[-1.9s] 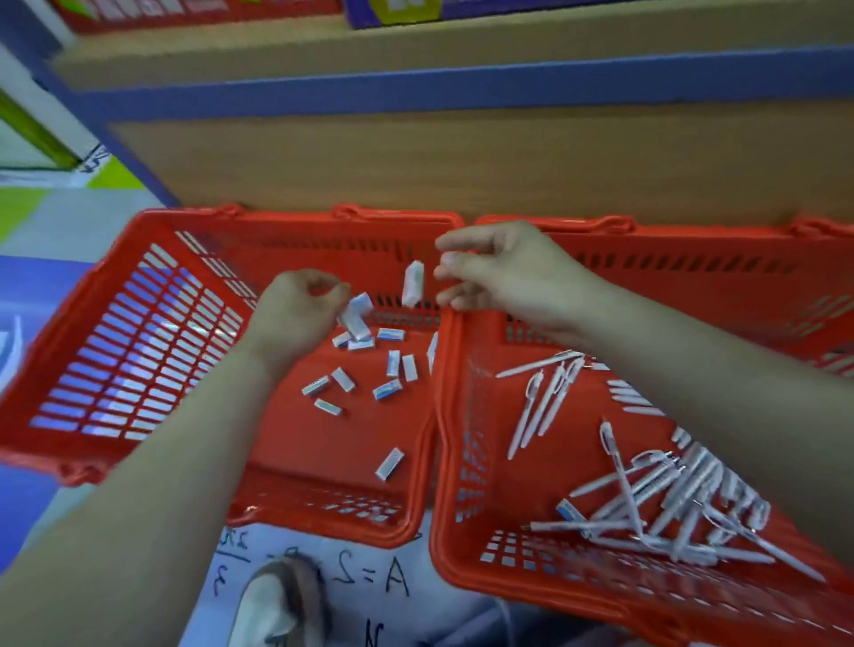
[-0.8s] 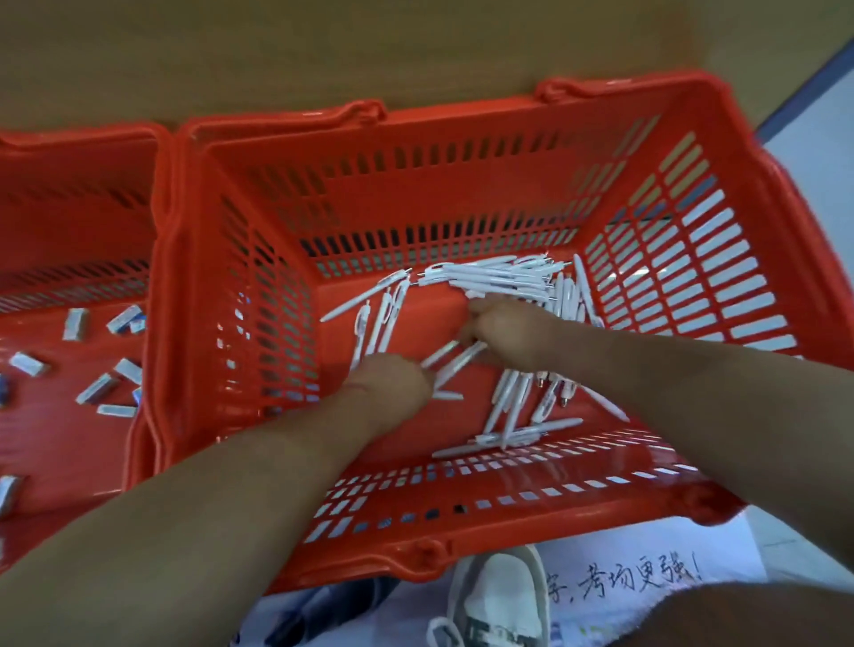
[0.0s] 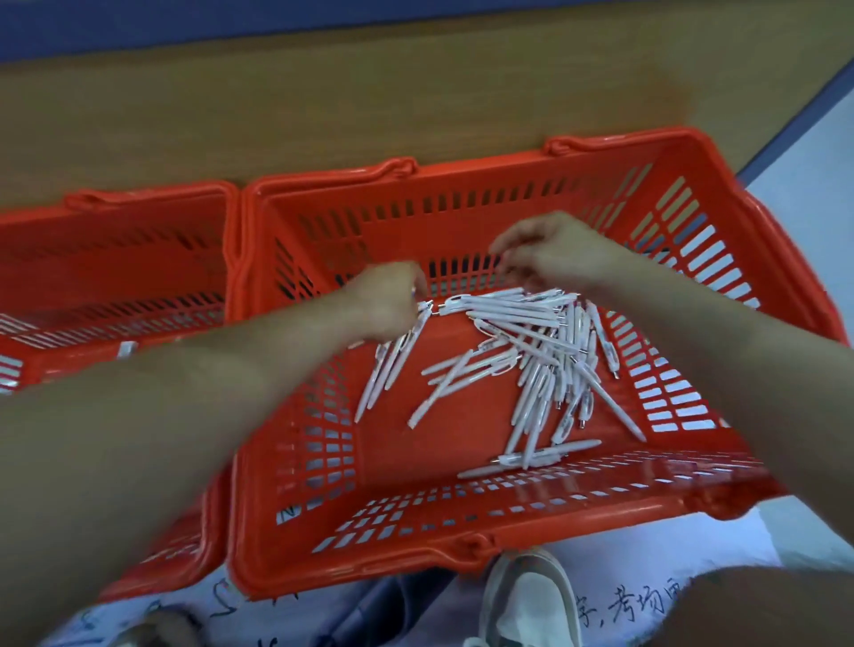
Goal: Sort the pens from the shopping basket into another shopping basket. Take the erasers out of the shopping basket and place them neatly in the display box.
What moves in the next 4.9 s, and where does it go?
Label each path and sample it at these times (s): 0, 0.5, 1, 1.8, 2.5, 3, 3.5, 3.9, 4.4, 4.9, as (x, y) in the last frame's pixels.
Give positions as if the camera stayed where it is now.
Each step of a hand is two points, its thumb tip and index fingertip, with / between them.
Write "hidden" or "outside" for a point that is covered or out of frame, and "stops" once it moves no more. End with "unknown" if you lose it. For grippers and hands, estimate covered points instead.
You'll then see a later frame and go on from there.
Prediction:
Pilot eraser in blue sleeve: hidden hidden hidden hidden (92, 327) (101, 278) hidden hidden hidden hidden
Pilot eraser in blue sleeve: hidden hidden hidden hidden (104, 322) (154, 274) hidden hidden hidden hidden
Pilot eraser in blue sleeve: hidden hidden hidden hidden (3, 322) outside hidden hidden hidden hidden

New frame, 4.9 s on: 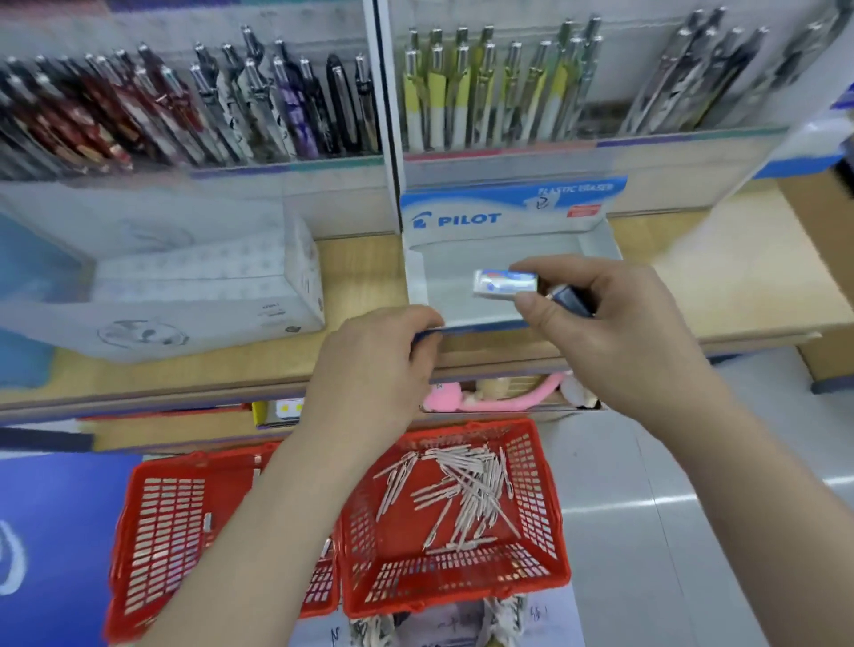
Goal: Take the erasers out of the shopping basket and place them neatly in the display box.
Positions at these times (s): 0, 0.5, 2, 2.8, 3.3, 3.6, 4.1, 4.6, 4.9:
blue and white Pilot display box: (510, 253) (536, 292) (528, 280) stops
Pilot eraser in blue sleeve: (504, 283) (433, 305) (441, 287) stops
Pilot eraser in blue sleeve: (571, 300) (486, 296) (486, 300) (451, 315) (446, 313) (447, 306) stops
Pilot eraser in blue sleeve: hidden (364, 356) (426, 360) (373, 330) (367, 327) (415, 316) (466, 332) (473, 326) (456, 332)
Pilot eraser in blue sleeve: hidden hidden hidden hidden hidden (407, 341) (416, 367) stops
left hand: (437, 326)/(446, 322) (415, 317)/(402, 285) (511, 323)/(492, 336) (423, 294)/(421, 304) (416, 290)/(421, 304) (413, 302)/(429, 280) (503, 356)/(471, 318) (434, 314)/(440, 325) (429, 322)/(425, 322)
right hand: (515, 296)/(505, 270) (444, 306)/(440, 285) (499, 267)/(472, 277) (457, 321)/(452, 298) (456, 310)/(454, 295) (456, 302)/(458, 307) (489, 347)/(469, 318) (476, 346)/(468, 314) (460, 340)/(450, 299)

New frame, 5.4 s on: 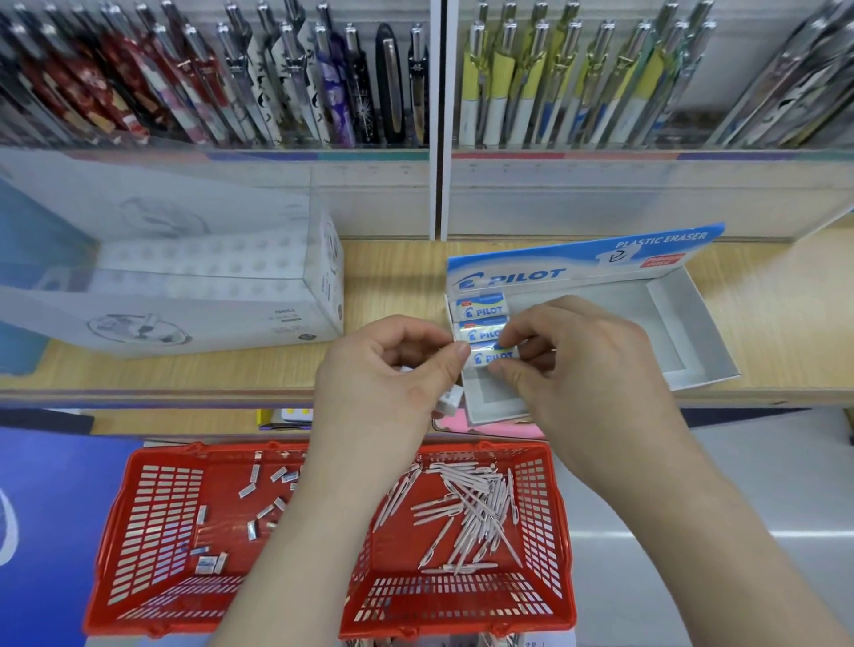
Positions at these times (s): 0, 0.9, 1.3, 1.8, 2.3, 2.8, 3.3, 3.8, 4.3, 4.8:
blue and white Pilot display box: (587, 313) (587, 313) (587, 313) (587, 313) (587, 313) (599, 314) (593, 305) (415, 379) stops
Pilot eraser in blue sleeve: (450, 398) (534, 398) (526, 369) (548, 382) (510, 374) (495, 370) (490, 361) stops
left hand: (468, 340)/(460, 341) (536, 413)/(507, 368) (493, 354)/(504, 343) (543, 391)/(541, 335) (470, 360)/(472, 318) (473, 358)/(467, 309) (463, 338)/(458, 292) (129, 577)/(134, 562) (82, 637)/(104, 617) (215, 565)/(212, 558)
right hand: (488, 367)/(498, 349) (528, 428)/(525, 372) (531, 385)/(519, 352) (556, 366)/(540, 362) (506, 392)/(506, 368) (487, 373)/(476, 315) (521, 318)/(517, 319) (215, 557)/(191, 567) (195, 580)/(184, 571) (269, 542)/(260, 513)

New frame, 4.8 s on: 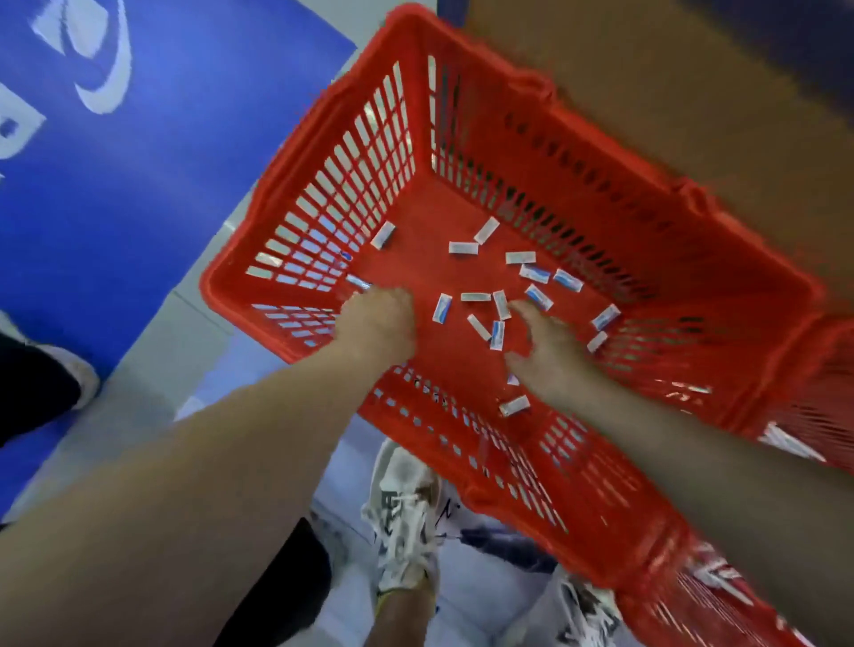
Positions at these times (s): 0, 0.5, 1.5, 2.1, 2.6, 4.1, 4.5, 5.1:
left hand: (401, 327)/(395, 312) (380, 309)/(374, 295) unknown
right hand: (508, 356)/(508, 300) (477, 343)/(483, 316) unknown

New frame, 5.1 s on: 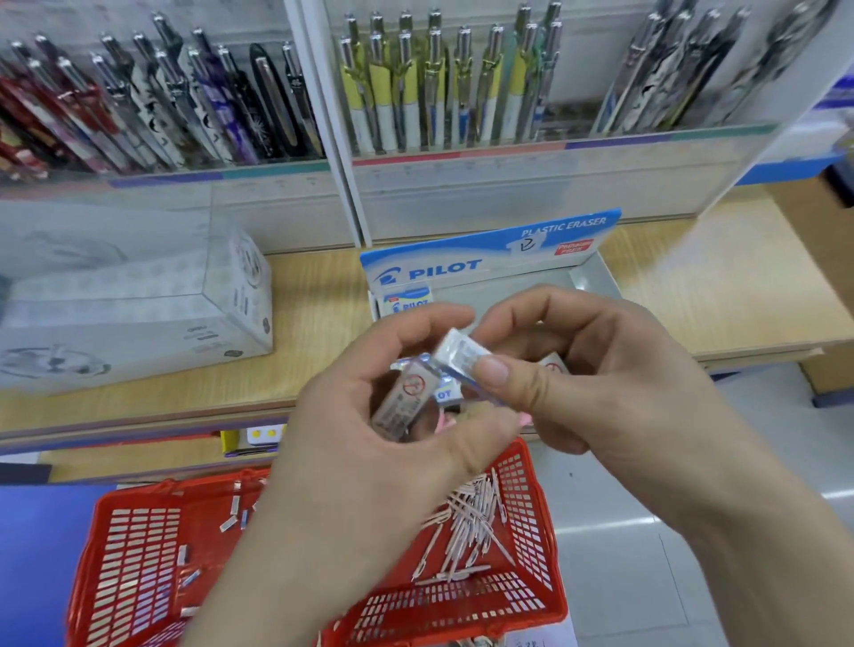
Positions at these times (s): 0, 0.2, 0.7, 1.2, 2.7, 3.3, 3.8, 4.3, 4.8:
Pilot eraser in blue sleeve: (467, 363) (472, 327) (460, 295) (455, 294) (461, 295) (461, 295) (460, 288) (481, 302) (489, 301)
Pilot eraser in blue sleeve: (552, 365) (548, 346) hidden hidden (503, 311) (479, 323) (472, 315) (506, 328) (500, 328)
Pilot eraser in blue sleeve: (404, 399) (364, 356) (352, 320) (360, 326) (405, 359) (354, 331) hidden hidden hidden
left hand: (542, 438)/(500, 316) (475, 367)/(462, 301) (393, 300)/(405, 291) (394, 310)/(405, 302) (488, 304)/(489, 350) (404, 317)/(400, 300) (410, 311)/(418, 287) (454, 300)/(447, 283) (497, 286)/(481, 276)
right hand: (472, 374)/(475, 351) (484, 364)/(466, 328) (481, 302)/(464, 270) (475, 293)/(474, 298) (506, 341)/(481, 310) (478, 318)/(486, 320) (469, 307)/(474, 282) (507, 320)/(469, 298) (496, 304)/(491, 288)

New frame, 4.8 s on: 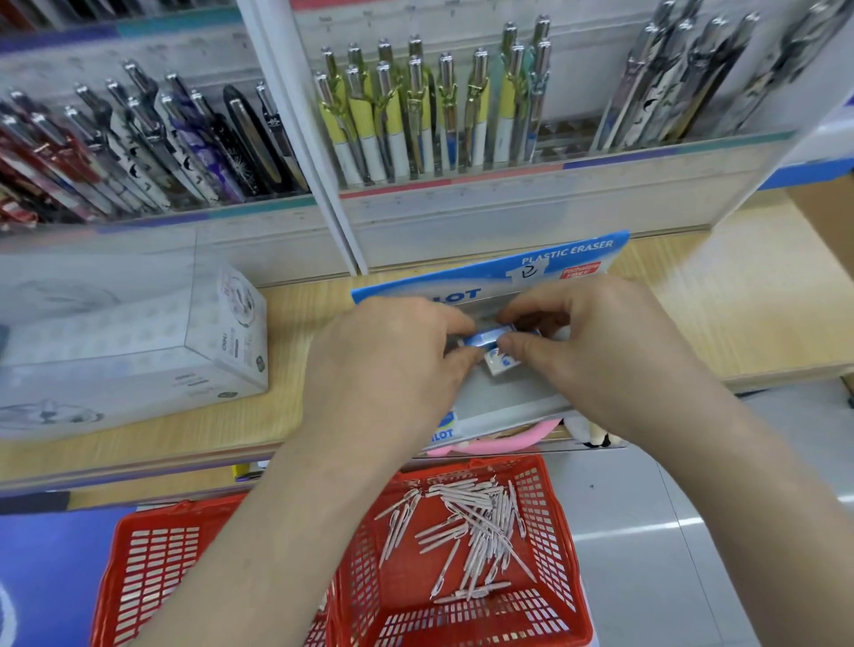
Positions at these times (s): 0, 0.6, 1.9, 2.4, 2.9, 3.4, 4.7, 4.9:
Pilot eraser in blue sleeve: (486, 336) (463, 332) (455, 324) (455, 324) (455, 324) (455, 324) hidden hidden
Pilot eraser in blue sleeve: (502, 359) (492, 347) (460, 345) (446, 352) (446, 352) (446, 352) hidden hidden
Pilot eraser in blue sleeve: hidden (336, 359) (338, 375) (358, 376) (431, 395) (473, 369) hidden hidden
left hand: (495, 318)/(479, 305) (395, 339)/(372, 334) (389, 347)/(378, 331) (372, 399)/(345, 297) (435, 419)/(422, 368) (400, 386)/(403, 360) outside outside
right hand: (496, 334)/(490, 316) (482, 316)/(490, 323) (462, 342)/(477, 330) (426, 345)/(431, 323) (451, 428)/(444, 381) (486, 382)/(474, 345) outside outside/(178, 645)

